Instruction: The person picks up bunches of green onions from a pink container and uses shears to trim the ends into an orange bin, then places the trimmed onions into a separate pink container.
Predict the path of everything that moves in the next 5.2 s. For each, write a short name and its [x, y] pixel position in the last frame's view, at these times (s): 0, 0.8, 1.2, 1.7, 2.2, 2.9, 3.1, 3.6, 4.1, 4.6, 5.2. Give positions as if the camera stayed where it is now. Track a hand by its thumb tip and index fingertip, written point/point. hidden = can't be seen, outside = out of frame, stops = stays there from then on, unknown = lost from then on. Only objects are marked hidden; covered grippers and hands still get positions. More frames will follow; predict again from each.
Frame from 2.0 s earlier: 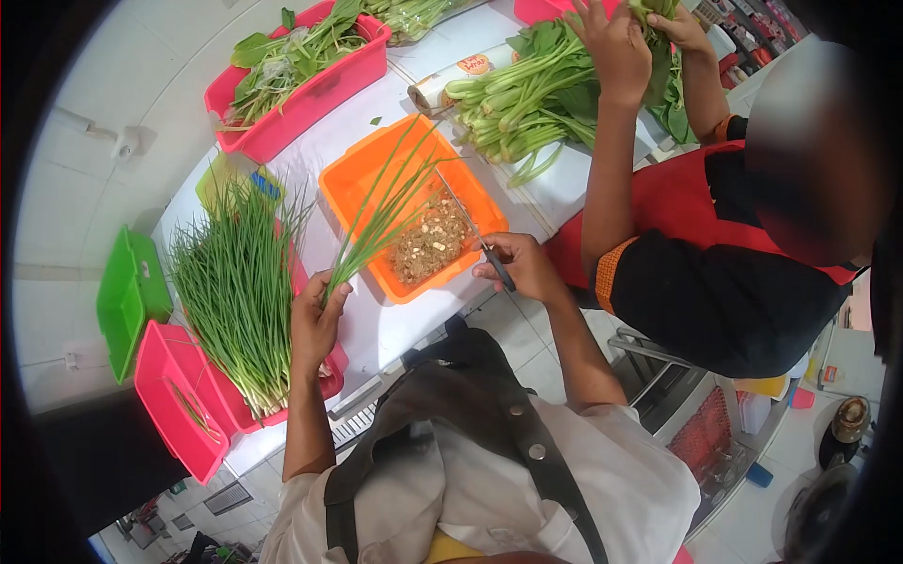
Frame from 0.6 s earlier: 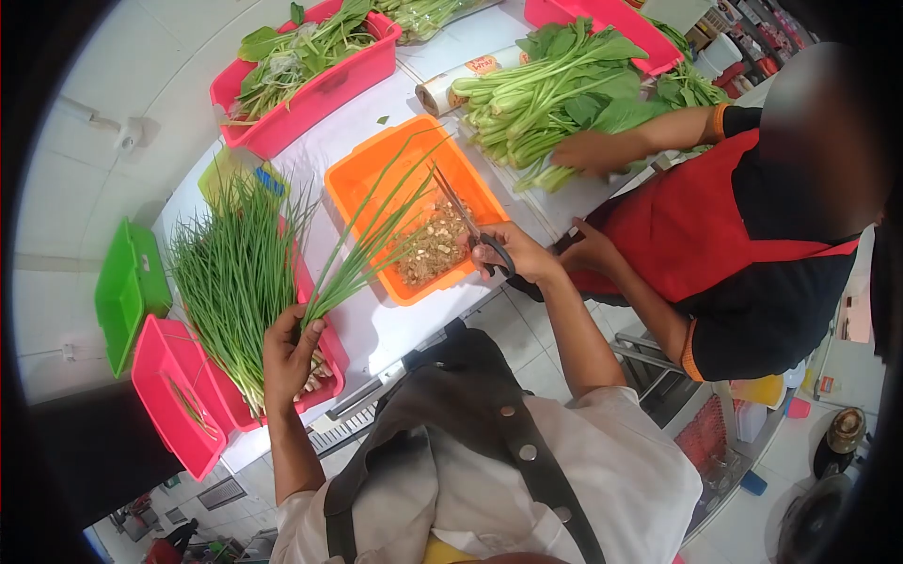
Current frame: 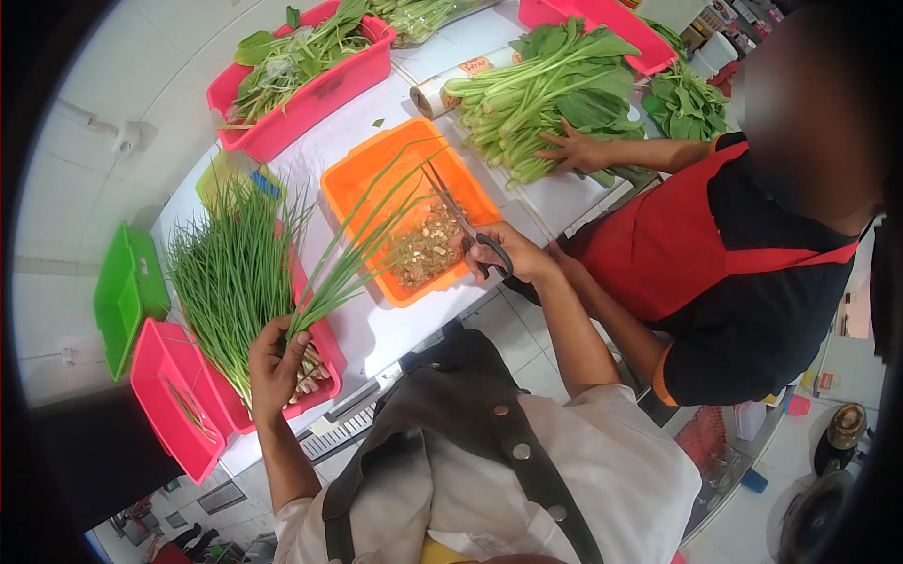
black-handled shears: [467, 228] [474, 237] [477, 256] [479, 240] [485, 233] [484, 213] [478, 212] [475, 213] [376, 249] [327, 325] [333, 303]
green onion bunch: [327, 292] [304, 280] [309, 270] [328, 272] [331, 277] [337, 276] [335, 282] [305, 286] [241, 328] [220, 355] [127, 439]
left hand: [305, 335]/[304, 324] [292, 321]/[295, 313] [299, 312]/[301, 306] [311, 311]/[311, 306] [314, 316]/[313, 312] [317, 320]/[315, 313] [316, 324]/[315, 316] [284, 334]/[288, 328] [217, 370]/[224, 360] [207, 400]/[211, 387] [142, 448]/[139, 443]
right hand: [474, 249]/[454, 246] [473, 262]/[459, 254] [479, 289]/[464, 268] [478, 282]/[470, 254] [482, 266]/[473, 250] [481, 245]/[470, 232] [477, 244]/[465, 231] [464, 228]/[460, 224] [379, 292]/[368, 269] [339, 361]/[325, 335] [340, 342]/[330, 313]

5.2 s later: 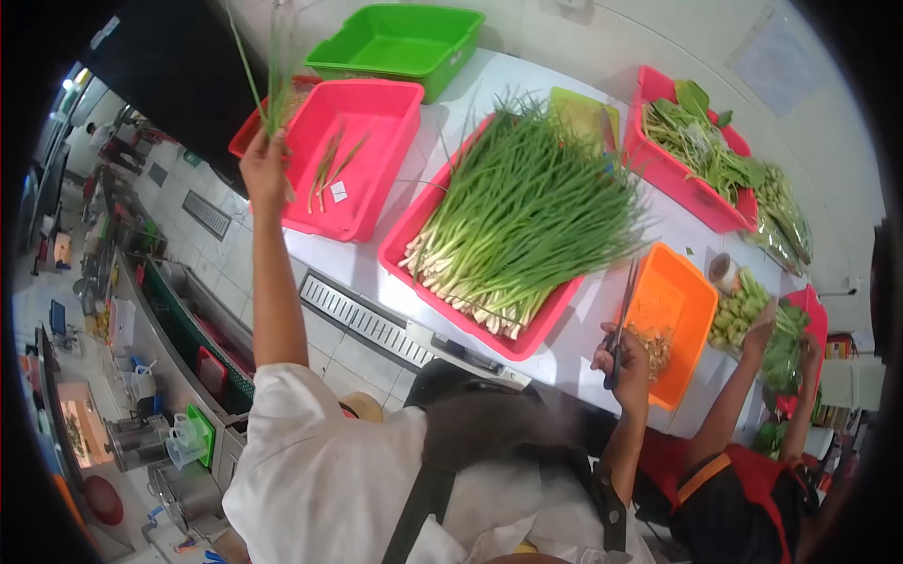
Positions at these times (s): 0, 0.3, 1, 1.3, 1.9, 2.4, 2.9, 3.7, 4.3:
black-handled shears: [619, 333] [619, 341] [616, 341] [612, 334] [616, 336] [611, 319] [655, 299] [712, 350] [706, 379]
green onion bunch: [275, 106] [342, 160] stops
green onion bunch: hidden hidden [445, 162] [432, 169] [414, 156] [494, 210] [621, 292] [649, 361] [634, 333]
left hand: [286, 133]/[287, 126] [404, 189]/[399, 170] [430, 192]/[438, 190] [436, 202]/[440, 187] [420, 186]/[430, 156] [520, 251]/[509, 198] [579, 342]/[581, 338] [628, 360]/[630, 350] [632, 349]/[631, 345]
right hand: [592, 354]/[601, 328] [594, 361]/[605, 340] [595, 363]/[603, 339] [591, 359]/[600, 335] [596, 358]/[604, 335] [583, 341]/[593, 314] [636, 297]/[639, 273] [692, 344]/[695, 331] [689, 377]/[696, 362]

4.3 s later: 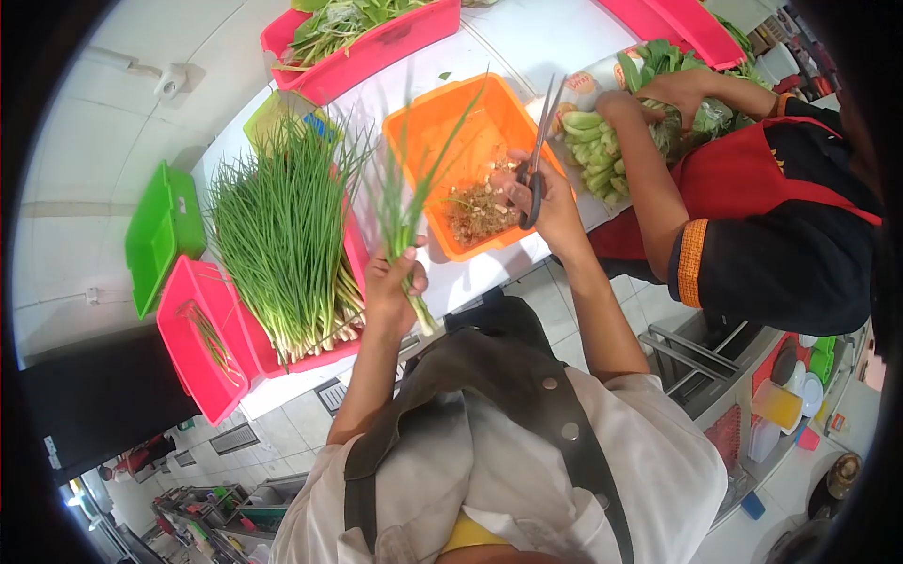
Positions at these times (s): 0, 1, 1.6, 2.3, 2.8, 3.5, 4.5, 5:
black-handled shears: [535, 161] [547, 184] [543, 187] [518, 188] [532, 199] [559, 198] [500, 210] [503, 222]
green onion bunch: [399, 233] [351, 214] [338, 249] [351, 257] [354, 251] [348, 246] [361, 245] [365, 242]
left hand: [411, 246]/[415, 239] [351, 254]/[355, 242] [335, 279]/[342, 276] [342, 289]/[350, 286] [346, 285]/[355, 283] [346, 274]/[354, 275] [357, 279]/[361, 275] [364, 273]/[369, 270]
right hand: [504, 186]/[509, 159] [545, 224]/[522, 187] [534, 219]/[522, 194] [518, 221]/[501, 198] [533, 243]/[511, 203] [552, 238]/[541, 210] [495, 250]/[497, 208] [497, 255]/[494, 228]

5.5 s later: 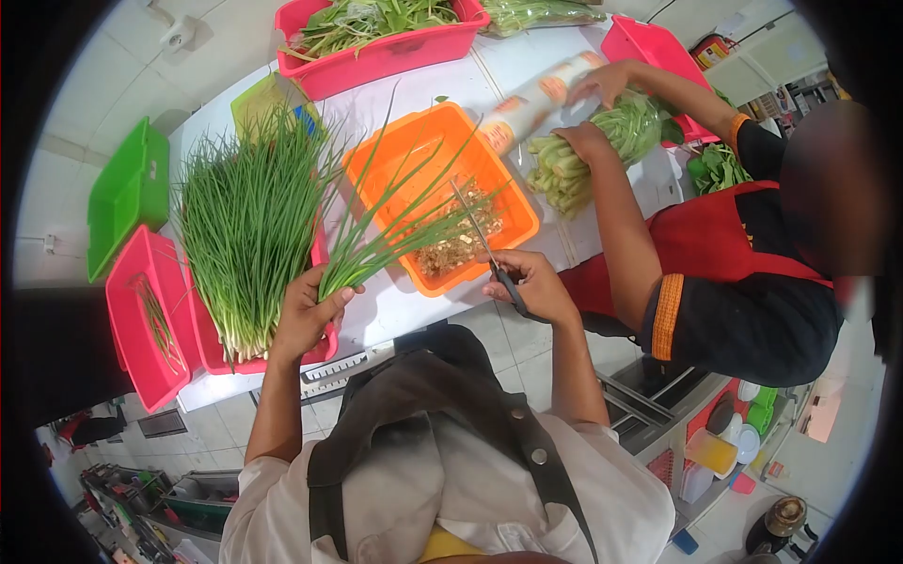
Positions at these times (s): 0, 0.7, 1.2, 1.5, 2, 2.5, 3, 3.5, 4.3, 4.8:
black-handled shears: [491, 258] [507, 254] [516, 246] [502, 252] [495, 262] [483, 259] [518, 247] [512, 187] [474, 204] [472, 255]
green onion bunch: [360, 261] [362, 265] [354, 284] [349, 284] [355, 279] [352, 281] [348, 277] [369, 287] [286, 296] [312, 284]
left hand: [352, 290]/[352, 282] [346, 295]/[347, 283] [336, 320]/[337, 308] [335, 318]/[336, 306] [338, 313]/[338, 304] [337, 318]/[337, 306] [332, 309]/[329, 303] [346, 321]/[346, 309] [277, 335]/[271, 317] [296, 323]/[293, 308]
right hand: [482, 292]/[478, 264] [495, 286]/[493, 262] [505, 279]/[499, 252] [495, 287]/[485, 260] [493, 296]/[483, 275] [477, 288]/[469, 271] [509, 282]/[503, 256] [477, 226]/[494, 187] [460, 210]/[465, 189] [469, 292]/[458, 248]

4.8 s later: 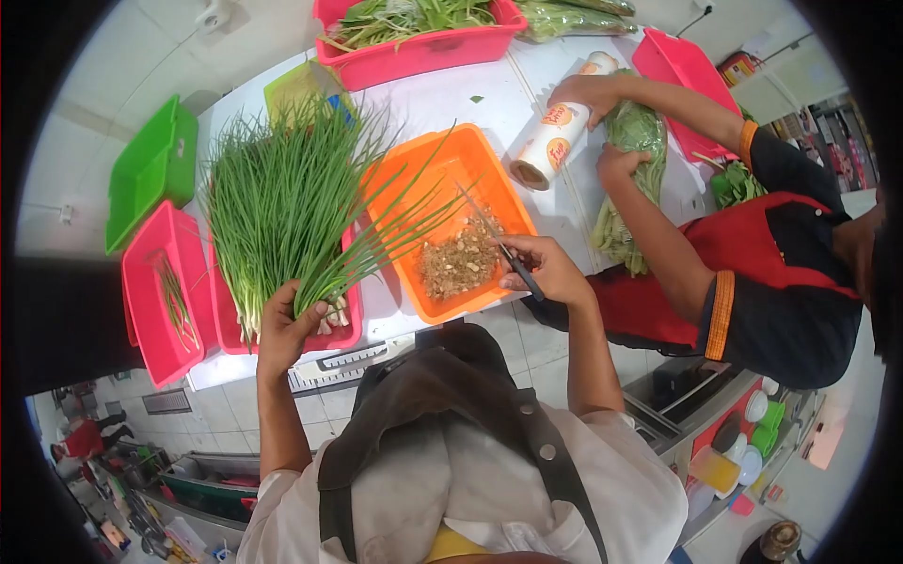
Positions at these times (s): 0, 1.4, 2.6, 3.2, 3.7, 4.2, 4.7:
black-handled shears: [504, 251] [503, 277] [491, 271] [489, 273] [520, 236] [531, 230] [517, 229]
green onion bunch: [343, 268] [396, 265] [411, 270] [417, 274] [407, 264] [409, 265] [405, 274]
left hand: [323, 305]/[320, 291] [387, 292]/[387, 273] [390, 295]/[384, 272] [391, 299]/[386, 276] [386, 292]/[386, 280] [388, 294]/[386, 276] [380, 303]/[373, 280]
right hand: [499, 287]/[490, 244] [495, 308]/[499, 289] [483, 306]/[479, 278] [480, 304]/[480, 279] [500, 266]/[501, 238] [508, 260]/[513, 226] [499, 259]/[503, 232]

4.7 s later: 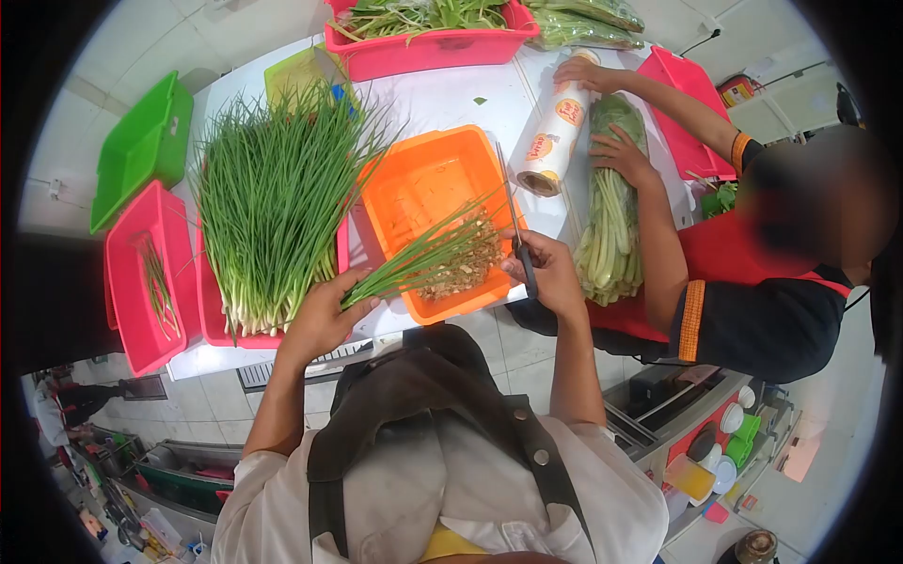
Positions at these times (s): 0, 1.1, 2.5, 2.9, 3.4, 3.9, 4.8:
black-handled shears: [518, 237] [485, 248] [478, 253] [482, 249] [480, 252] [464, 241] [480, 243]
green onion bunch: [395, 272] [236, 277] [153, 271] stops
left hand: [376, 303]/[369, 279] [209, 311]/[211, 305] [271, 310]/[262, 297] [268, 311]/[267, 303] [191, 306]/[189, 301] [168, 264]/[165, 259] [218, 293]/[214, 283]
right hand: [498, 265]/[502, 238] [467, 252]/[471, 236] [463, 275]/[467, 251] [467, 274]/[469, 249] [466, 269]/[471, 243] [456, 265]/[470, 243] [463, 254]/[479, 236]

